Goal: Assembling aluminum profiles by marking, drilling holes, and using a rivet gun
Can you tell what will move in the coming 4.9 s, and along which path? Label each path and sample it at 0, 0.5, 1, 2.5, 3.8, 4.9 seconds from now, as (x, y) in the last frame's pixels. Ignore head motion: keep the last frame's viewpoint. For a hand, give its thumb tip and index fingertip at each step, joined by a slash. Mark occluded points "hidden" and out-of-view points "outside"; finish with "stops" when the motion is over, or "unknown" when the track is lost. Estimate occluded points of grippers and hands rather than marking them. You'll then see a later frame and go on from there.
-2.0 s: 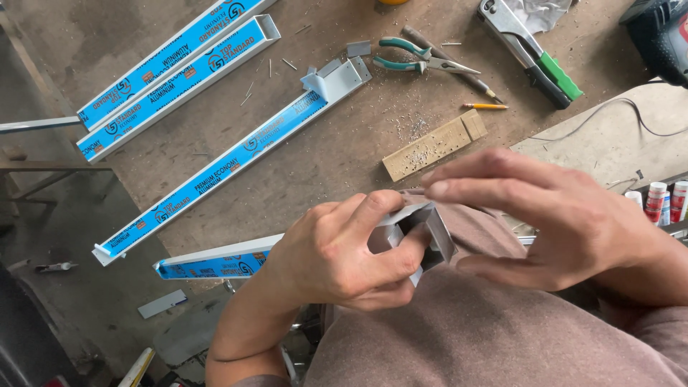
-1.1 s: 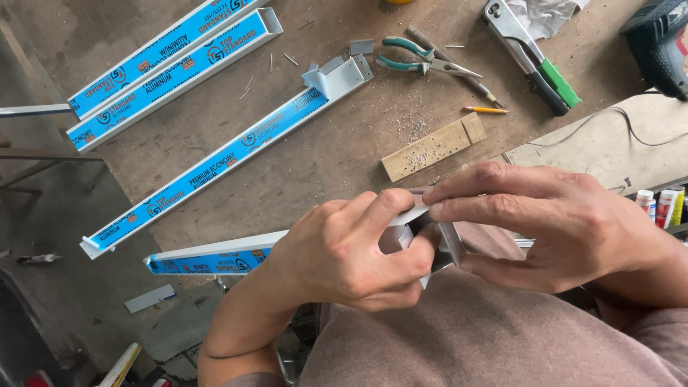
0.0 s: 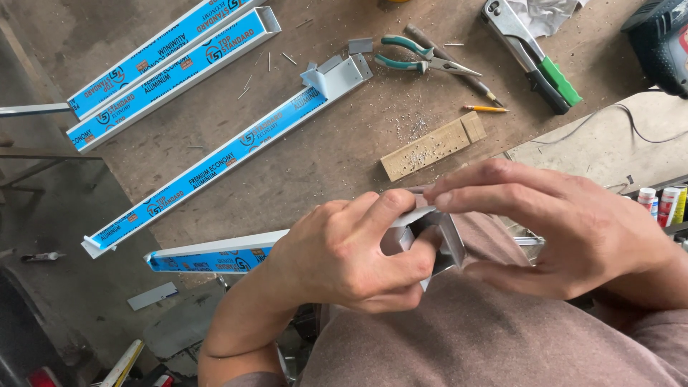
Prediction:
long aluminum profile with blue film: (261, 254) (256, 258) (249, 258) (255, 253) (244, 252) (260, 265)
small aluminum angle bracket: (451, 239) (454, 237) (454, 238) (457, 234) (448, 213) (441, 266)
left hand: (418, 260)/(426, 246) (425, 265)/(428, 246) (426, 264)/(421, 249) (426, 266)/(428, 244) (413, 246)/(418, 228) (424, 331)/(409, 277)
right hand: (469, 270)/(446, 208) (469, 257)/(449, 202) (459, 251)/(444, 212) (477, 257)/(466, 182) (477, 193)/(470, 134) (449, 247)/(434, 248)

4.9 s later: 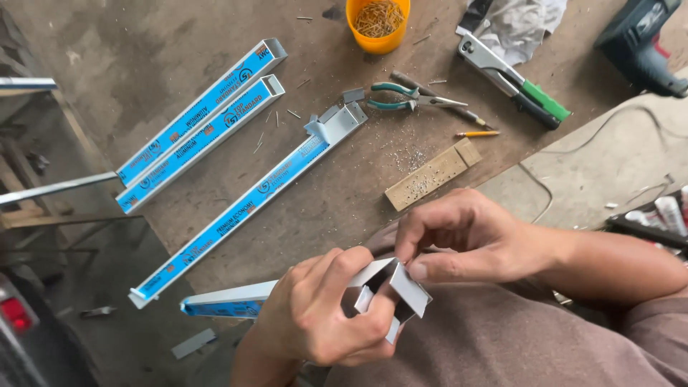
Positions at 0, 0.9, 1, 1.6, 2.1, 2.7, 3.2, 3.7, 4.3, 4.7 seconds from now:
long aluminum profile with blue film: (256, 300) (188, 385) outside outside outside outside outside outside (207, 354) (208, 352)
small aluminum angle bracket: (410, 289) (357, 358) (351, 370) (307, 277) (255, 217) (242, 221) (241, 224) (298, 235) (387, 290) (389, 291)
left hand: (391, 347)/(386, 301) (347, 381)/(343, 374) outside (314, 318)/(289, 302) (279, 267)/(242, 262) (265, 269)/(230, 269) (265, 270)/(229, 269) (304, 284)/(273, 272) (350, 331)/(357, 322) (348, 325)/(357, 323)
right hand: (414, 272)/(407, 273) (450, 132)/(453, 137) (453, 128)/(458, 138) (446, 129)/(454, 132) (447, 128)/(451, 129) (446, 130)/(449, 127) (445, 130)/(448, 129) (403, 167)/(409, 158) (403, 311)/(405, 274) (410, 311)/(408, 279)

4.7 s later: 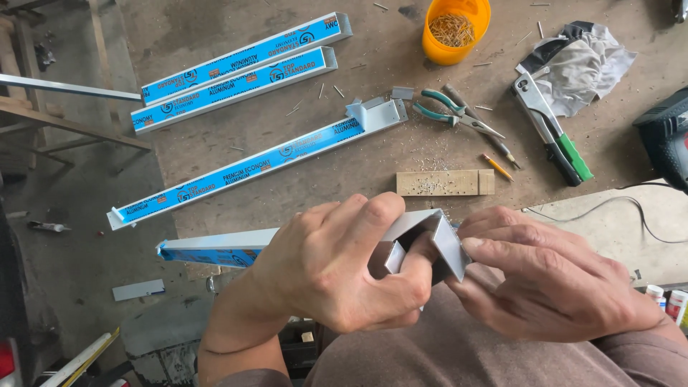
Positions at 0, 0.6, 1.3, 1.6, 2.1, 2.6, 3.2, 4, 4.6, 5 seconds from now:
long aluminum profile with blue film: (258, 248) (255, 249) (255, 245) (252, 242) (253, 236) (255, 235) (260, 232) (251, 222) outside outside
small aluminum angle bracket: (449, 247) (450, 248) (451, 255) (451, 254) (452, 251) (451, 243) (452, 240) (419, 279) outside hidden
short yellow pencil: (497, 166) (497, 166) (497, 166) (497, 166) (497, 166) (497, 166) (497, 166) (496, 159) (496, 246) hidden
left hand: (407, 264)/(413, 266) (409, 270)/(410, 269) (412, 271)/(415, 265) (413, 273)/(415, 259) (414, 268)/(415, 258) (413, 267)/(406, 261) (416, 262)/(410, 257) (379, 284)/(382, 286) outside unknown
right hand: (450, 279)/(470, 242) (454, 287)/(470, 240) (464, 284)/(430, 214) (457, 277)/(428, 227) (459, 273)/(432, 229) (500, 241)/(494, 172) (473, 252)/(473, 251) (490, 162)/(503, 164) outside/(381, 340) unknown

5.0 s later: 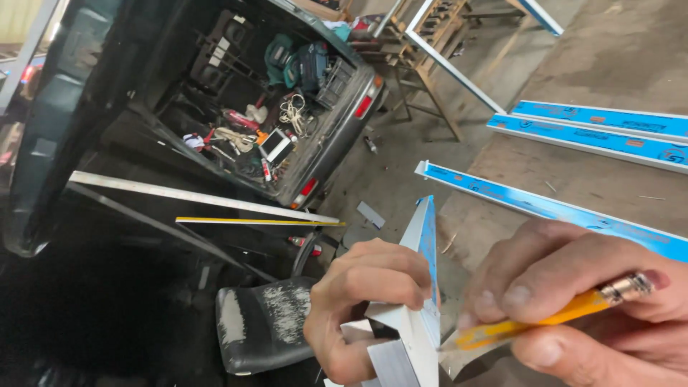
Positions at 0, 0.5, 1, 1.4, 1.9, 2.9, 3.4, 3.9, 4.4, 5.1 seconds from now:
long aluminum profile with blue film: (424, 249) (422, 245) (424, 247) (426, 248) (429, 247) (432, 245) (433, 243) (437, 241) (436, 220) (551, 232)
small aluminum angle bracket: (392, 364) (386, 358) (383, 361) (386, 365) (385, 368) (389, 366) (389, 370) (394, 366) (536, 363) outside
short yellow pencil: (548, 316) (516, 319) (518, 324) (511, 331) (518, 351) hidden hidden hidden outside hidden
left hand: (396, 342)/(413, 299) (389, 319)/(405, 296) (384, 315)/(406, 301) (377, 314)/(409, 303) (389, 321)/(411, 308) (399, 340)/(414, 302) (396, 340)/(415, 307) (405, 341)/(420, 302) outside/(499, 344) outside
right hand: (536, 341)/(519, 306) (493, 338)/(491, 312) (491, 338)/(491, 315) (483, 347)/(484, 326) (489, 377)/(490, 351) outside outside outside outside unknown

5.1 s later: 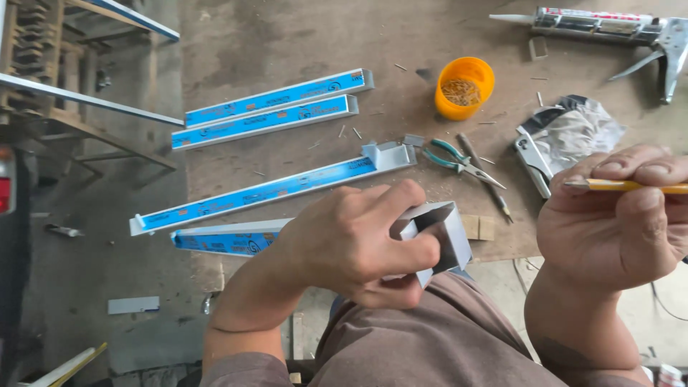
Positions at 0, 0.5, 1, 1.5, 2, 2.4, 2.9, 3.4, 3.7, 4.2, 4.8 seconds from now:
long aluminum profile with blue film: (263, 238) (283, 230) (286, 229) (291, 231) (295, 228) (305, 226) (295, 215) (302, 213) stops
small aluminum angle bracket: (457, 236) (474, 225) (477, 227) (481, 225) (481, 226) (532, 205) (518, 198) (471, 195) (441, 207) (447, 226) (436, 226)
short yellow pencil: (634, 186) (637, 187) (566, 209) (542, 222) (533, 218) (557, 193) (519, 217) (480, 218) (484, 221) (476, 187) (476, 187)
dark teal corded drill: hidden hidden (671, 182) (671, 182) (671, 182) (671, 182) (671, 182) (671, 182) (671, 182) (671, 182) (687, 167)
left hand: (414, 261)/(419, 254) (435, 254)/(441, 241) (440, 254)/(442, 243) (445, 254)/(449, 238) (448, 252)/(458, 232) (448, 237)/(471, 188) (426, 203)/(444, 169) (472, 210)/(473, 193) (442, 215)/(439, 217) (446, 229)/(447, 233) (435, 235)/(423, 225)
right hand: (646, 192)/(647, 177) (636, 188)/(642, 178) (522, 244)/(520, 203) (486, 257)/(486, 194) (482, 249)/(475, 203) (551, 216)/(516, 189) (539, 191)/(503, 206) (488, 191)/(464, 206) (478, 198)/(467, 208) (488, 188)/(497, 165) (639, 186)/outside

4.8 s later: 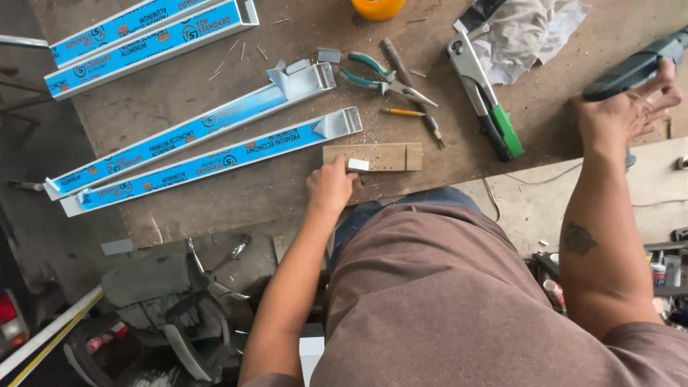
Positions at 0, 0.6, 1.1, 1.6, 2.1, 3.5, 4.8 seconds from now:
dark teal corded drill: (634, 73) (649, 107) (468, 245) (388, 219) (383, 214) (366, 216) (372, 215)
left hand: (357, 176)/(344, 165) (353, 180)/(360, 144) (361, 183)/(355, 145) (362, 173)/(351, 138) (362, 177)/(353, 142) (354, 171)/(350, 141) (348, 164)/(350, 139)
right hand: (579, 100)/(665, 66) (604, 118)/(633, 118) (458, 304)/(481, 215) (376, 262)/(390, 197) (372, 255)/(386, 191) (354, 254)/(372, 189) (359, 256)/(378, 189)

